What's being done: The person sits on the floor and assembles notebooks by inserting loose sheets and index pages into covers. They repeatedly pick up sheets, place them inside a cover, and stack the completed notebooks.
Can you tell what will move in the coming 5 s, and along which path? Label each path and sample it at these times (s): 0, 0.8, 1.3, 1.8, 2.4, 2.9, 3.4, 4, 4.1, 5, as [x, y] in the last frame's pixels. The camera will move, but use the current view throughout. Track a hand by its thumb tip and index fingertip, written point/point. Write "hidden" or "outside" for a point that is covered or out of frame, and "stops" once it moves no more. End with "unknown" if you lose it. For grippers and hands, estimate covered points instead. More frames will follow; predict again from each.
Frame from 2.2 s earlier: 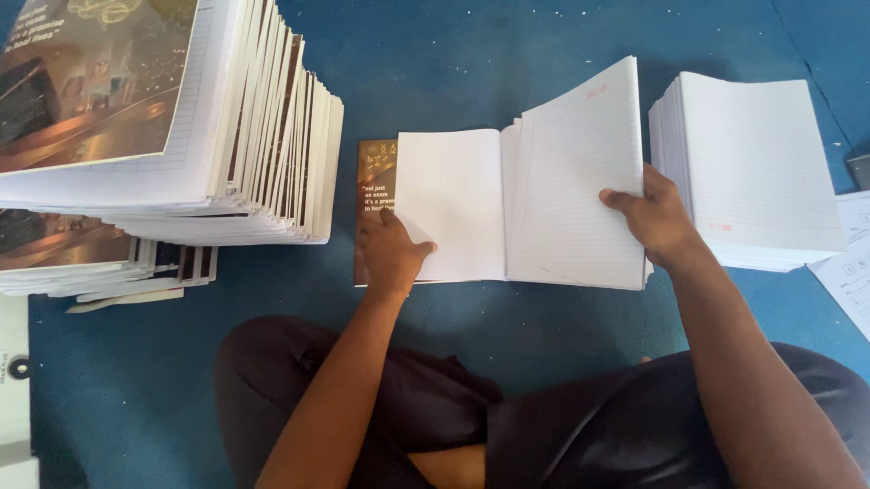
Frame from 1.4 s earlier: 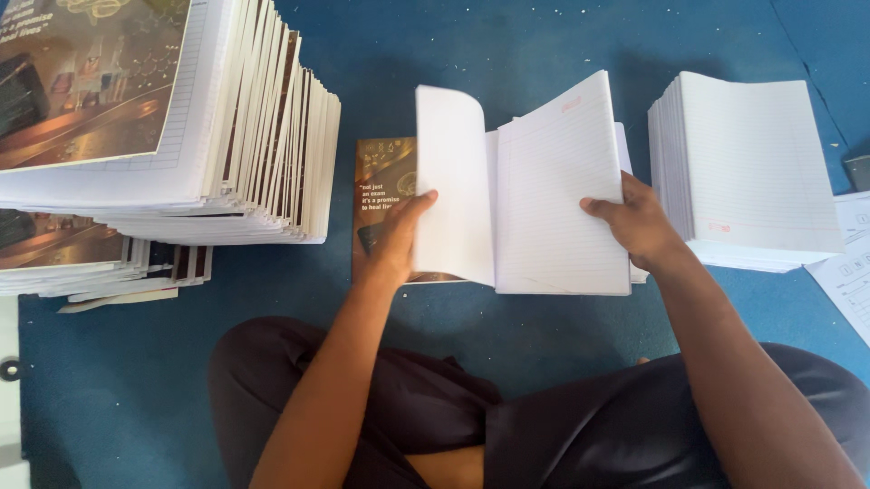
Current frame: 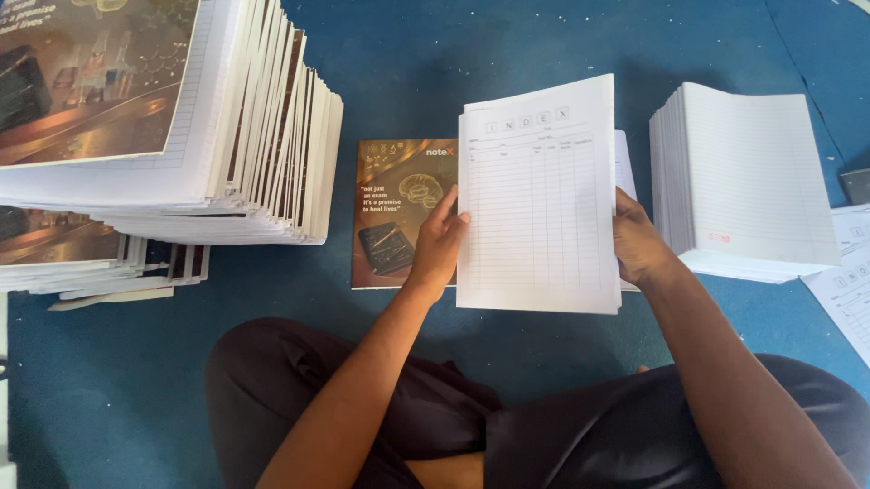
ruled page bundle with index sheet: [536, 201] [530, 203] [519, 210] [512, 214] [513, 211] [505, 212] [507, 209] [584, 179] [585, 180] [563, 193]
brown noteX notebook cover: [405, 213] [405, 213] [405, 213] [405, 213] [405, 213] [405, 213] [405, 213] [432, 223] stops
left hand: [469, 216]/[460, 189] [466, 213]/[457, 188] [442, 201]/[453, 206] [448, 208]/[455, 206] [459, 197]/[470, 189] [450, 197]/[461, 191] [456, 202]/[463, 197] [451, 292]/[448, 253] [447, 298]/[448, 255] [442, 241]/[435, 241]
right hand: [575, 208]/[574, 187] [566, 214]/[568, 186] [556, 223]/[558, 190] [544, 225]/[549, 199] [537, 209]/[537, 212] [602, 181]/[552, 209] [540, 228]/[544, 208] [612, 200]/[616, 185] [611, 201]/[614, 183] [589, 215]/[595, 198]

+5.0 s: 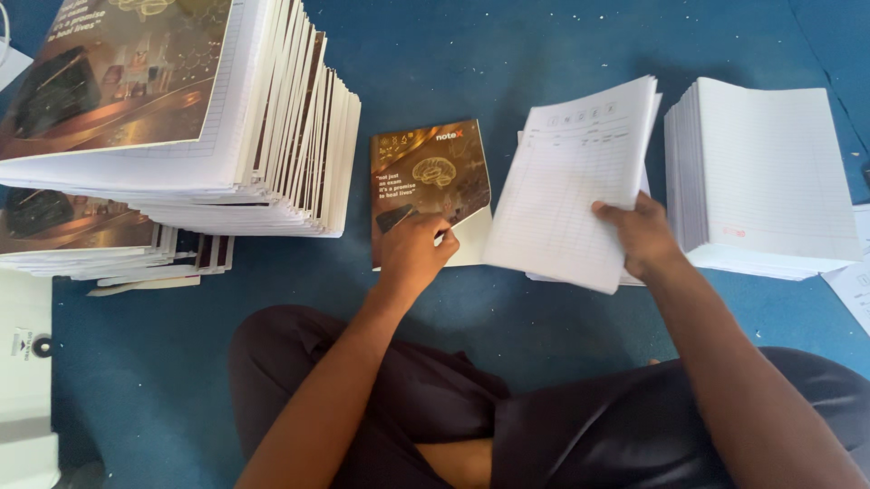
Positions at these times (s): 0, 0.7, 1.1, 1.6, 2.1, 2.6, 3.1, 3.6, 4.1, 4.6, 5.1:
ruled page bundle with index sheet: [571, 186] [533, 202] [533, 202] [564, 190] [594, 169] [580, 277] hidden hidden hidden hidden hidden
brown noteX notebook cover: [431, 193] [442, 197] [445, 193] [472, 175] [498, 185] [514, 195] [519, 194] [521, 189] [519, 189] [517, 192] [495, 190]
left hand: [453, 232]/[446, 232] [456, 221]/[460, 209] [460, 235]/[410, 208] [417, 199]/[398, 175] [426, 203]/[416, 171] [438, 209]/[429, 174] [441, 211]/[433, 177] [446, 212]/[434, 180] [450, 216]/[441, 184] [455, 222]/[437, 186] [435, 212]/[417, 179]
right hand: [596, 206]/[603, 191] [554, 221]/[558, 205] [549, 221]/[552, 206] [555, 216]/[555, 199] [563, 220]/[557, 200] [555, 229]/[553, 206] [556, 231]/[550, 220] [559, 236]/[557, 222] [556, 249]/[556, 227] [548, 247]/[550, 225] [552, 208]/[562, 185]

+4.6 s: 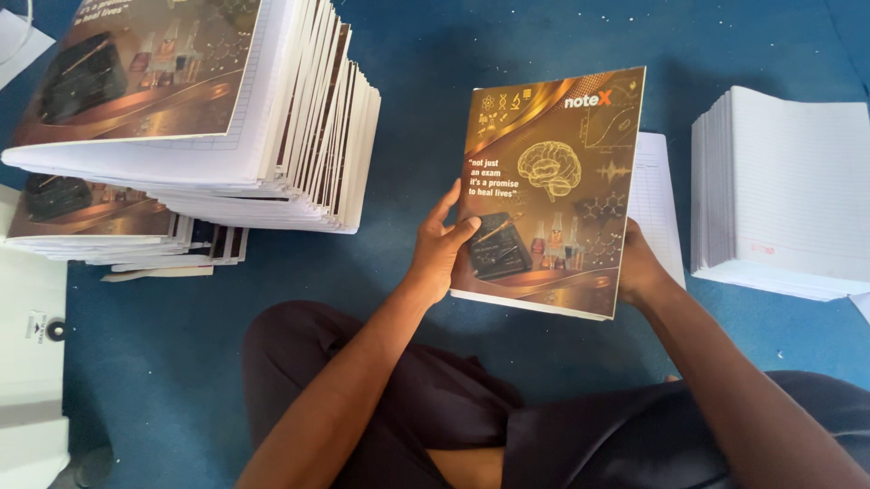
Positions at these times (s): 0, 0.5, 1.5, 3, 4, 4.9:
brown noteX notebook cover: [544, 193] [521, 190] [446, 6] [138, 46] [147, 19] [147, 19]
left hand: [479, 221]/[462, 183] [459, 210]/[441, 175] [403, 185]/[426, 188] [407, 189]/[423, 181] [434, 193]/[442, 191] [441, 201]/[445, 201]
right hand: [572, 250]/[574, 228] [580, 211]/[589, 188] [533, 65]/[521, 31] [213, 76]/[242, 77] [658, 177]/[679, 167] [709, 229]/[748, 202]

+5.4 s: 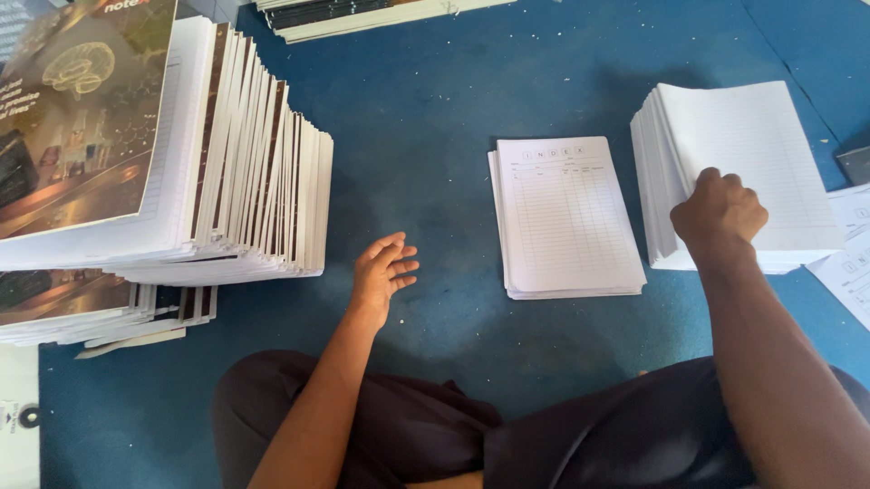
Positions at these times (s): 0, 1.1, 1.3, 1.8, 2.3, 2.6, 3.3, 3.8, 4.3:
folded bundle of ruled sheets: [741, 163] [605, 152] [576, 175] [534, 186] [431, 195] [416, 222] [425, 224] [421, 231] [421, 231]
folded bundle of ruled sheets: hidden [751, 186] [751, 186] [751, 186] [751, 186] [751, 186] [709, 174] [663, 155] [634, 142]
left hand: [397, 239]/[405, 235] [536, 175]/[535, 100] [527, 191]/[529, 125] [475, 208]/[470, 187] [402, 225]/[399, 220] [391, 241]/[391, 237] [399, 243]/[396, 235] [395, 247]/[371, 251] [392, 250]/[369, 244]
right hand: [693, 209]/[706, 194] [710, 155]/[691, 148] [665, 160]/[639, 150] [621, 148]/[637, 112] [664, 184]/[699, 142] [659, 215]/[704, 187] [674, 224]/[697, 193] [701, 179]/[712, 169] [701, 160]/[704, 142]

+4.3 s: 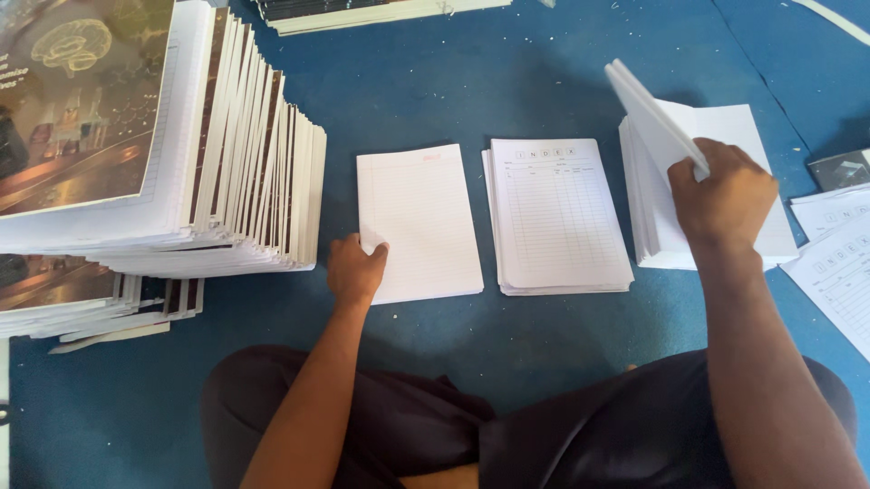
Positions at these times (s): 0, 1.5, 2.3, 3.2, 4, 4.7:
folded bundle of ruled sheets: [663, 129] [656, 134] [668, 128] [590, 203] [516, 140] [409, 215]
left hand: [386, 247]/[362, 240] [387, 249]/[360, 243] [387, 248]/[356, 237] [519, 195]/[518, 149] [440, 185]/[432, 179] [382, 233]/[380, 235]
right hand: [693, 165]/[696, 148] [672, 169]/[680, 151] [692, 161]/[695, 147] [634, 195]/[629, 167] [550, 179]/[554, 159] [448, 242]/[461, 222]

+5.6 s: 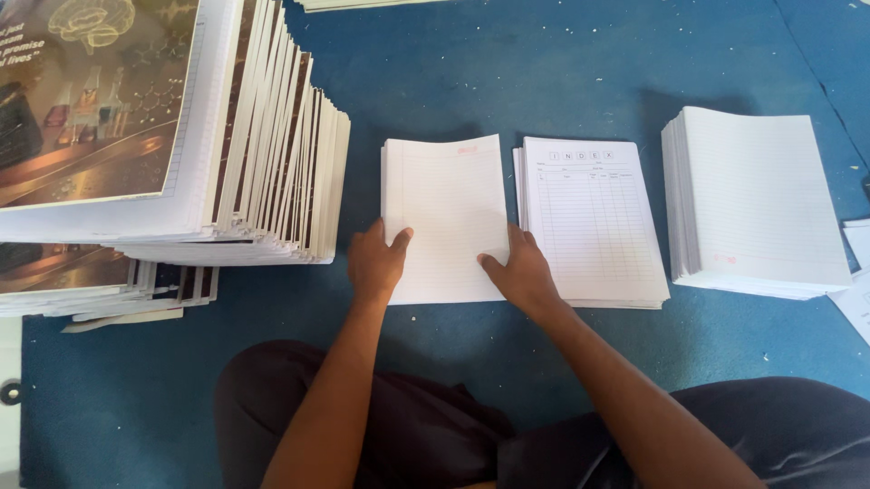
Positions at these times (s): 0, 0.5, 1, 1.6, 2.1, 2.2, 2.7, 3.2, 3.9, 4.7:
folded bundle of ruled sheets: [444, 220] [445, 224] [504, 255] [504, 255] [504, 255] [504, 255] [504, 255] [504, 255] [504, 255] hidden
folded bundle of ruled sheets: [761, 196] [761, 196] [761, 196] [761, 196] [774, 194] [776, 188] [711, 126] [608, 181] [594, 152] [450, 211]
left hand: [410, 234]/[391, 233] [408, 238]/[385, 237] [428, 236]/[420, 212] [435, 244]/[435, 223] [434, 245]/[435, 224] [434, 245]/[435, 224] [443, 234]/[445, 209] [537, 188]/[549, 121] [500, 178]/[483, 170] [409, 227]/[408, 229]
right hand: [483, 259]/[507, 223] [478, 264]/[503, 222] [579, 215]/[594, 198] [679, 252]/[720, 228] [728, 246]/[732, 229] [738, 239]/[734, 225] [774, 181]/[770, 163] [687, 189]/[677, 179] [640, 185]/[743, 145] [491, 267]/[506, 259]

